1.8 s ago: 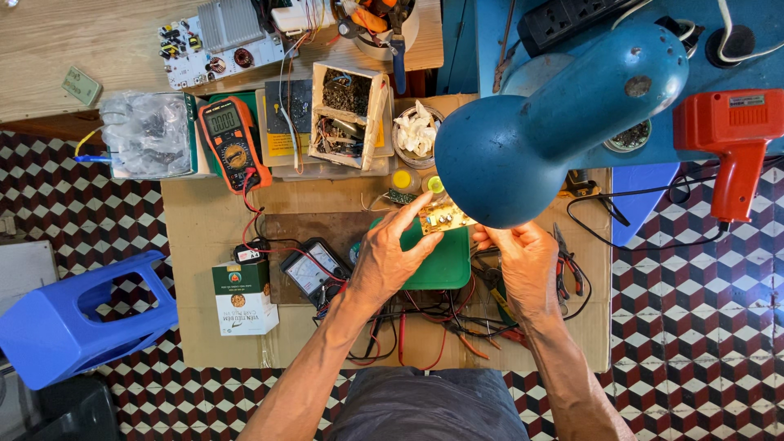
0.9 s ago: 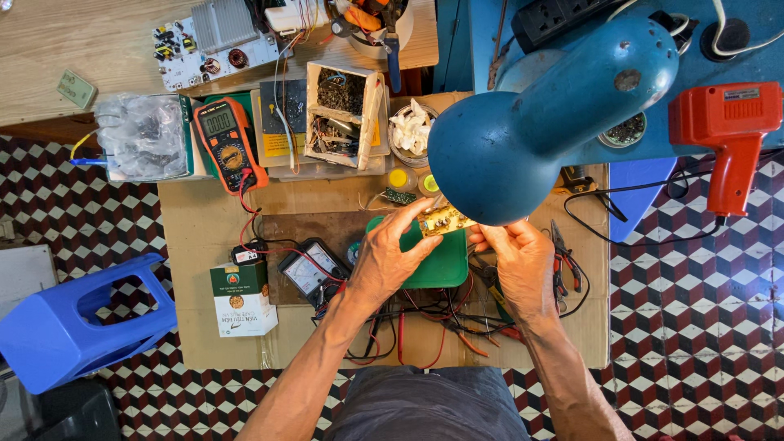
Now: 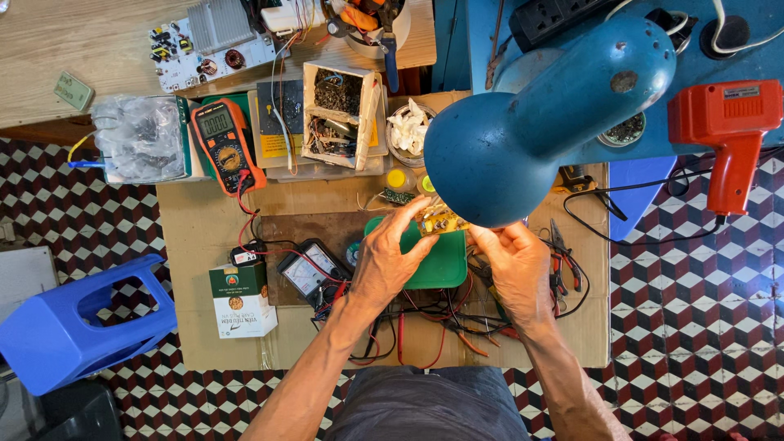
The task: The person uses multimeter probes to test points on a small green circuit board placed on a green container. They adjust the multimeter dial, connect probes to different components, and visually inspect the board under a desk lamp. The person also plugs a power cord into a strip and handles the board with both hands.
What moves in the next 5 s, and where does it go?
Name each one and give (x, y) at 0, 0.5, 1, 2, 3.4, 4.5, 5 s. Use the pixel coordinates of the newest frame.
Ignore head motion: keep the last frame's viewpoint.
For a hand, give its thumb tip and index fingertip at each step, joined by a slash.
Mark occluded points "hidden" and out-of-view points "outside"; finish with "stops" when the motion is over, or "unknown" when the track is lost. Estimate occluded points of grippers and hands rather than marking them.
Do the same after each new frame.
small circuit board: (441, 219) (440, 225) (442, 228) (447, 231) stops
left hand: (434, 240)/(427, 197) (441, 242)/(431, 207) (436, 248)/(428, 207) (437, 255)/(429, 217) stops
right hand: (478, 226)/(471, 217) (455, 239)/(461, 224) (467, 230)/(471, 224) (481, 225)/(478, 223) (473, 227)/(475, 220) (489, 228)/(480, 227) (489, 226)/(481, 228)

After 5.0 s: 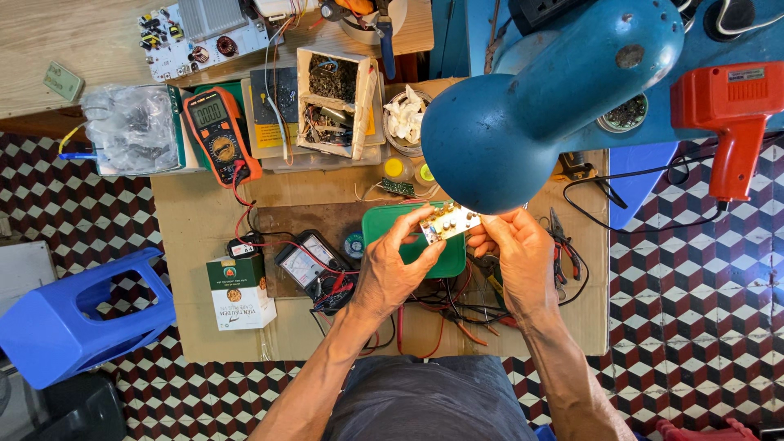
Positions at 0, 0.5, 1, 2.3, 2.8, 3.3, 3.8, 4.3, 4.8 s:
small circuit board: (450, 222) (453, 221) (453, 225) (447, 223) (451, 220) (456, 218) (455, 217) (461, 214) (466, 215)
left hand: (442, 246)/(429, 206) (448, 246)/(434, 206) (449, 249)/(434, 207) (436, 246)/(429, 207) (441, 227)/(438, 199) (452, 210)/(453, 199) (448, 212)/(453, 199) (451, 202)/(456, 192) (461, 201)/(463, 196)
right hand: (489, 215)/(481, 216) (492, 213)/(481, 216) (490, 218)/(478, 221) (483, 223)/(479, 222) (475, 228)/(473, 223) (479, 222)/(475, 220) (481, 222)/(476, 221) (478, 225)/(474, 221) (492, 220)/(488, 212)

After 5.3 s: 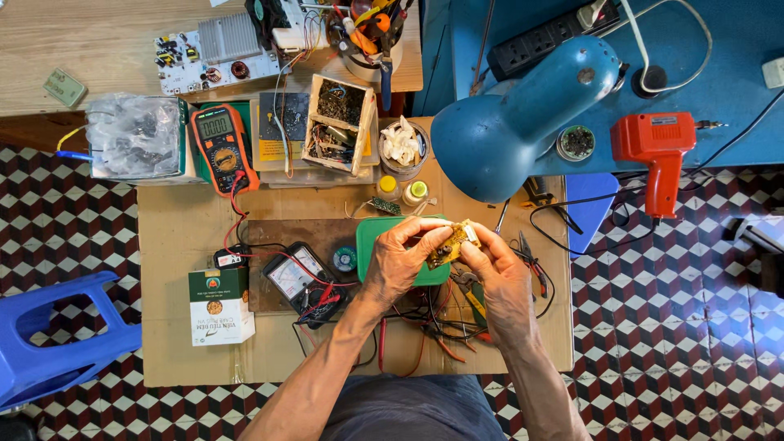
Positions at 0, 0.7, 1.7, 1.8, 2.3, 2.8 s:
small circuit board: (451, 244) (440, 281) (586, 341) (630, 354) (681, 388) (738, 322)
left hand: (443, 234)/(448, 226) (438, 268)/(444, 255) (603, 315)/(605, 309) (662, 334)/(658, 328) (680, 371)/(675, 352) (766, 336)/(737, 284)
right hand: (468, 248)/(463, 225) (455, 286)/(456, 261) (599, 337)/(601, 302) (642, 343)/(637, 313) (717, 393)/(696, 360) outside/(757, 295)

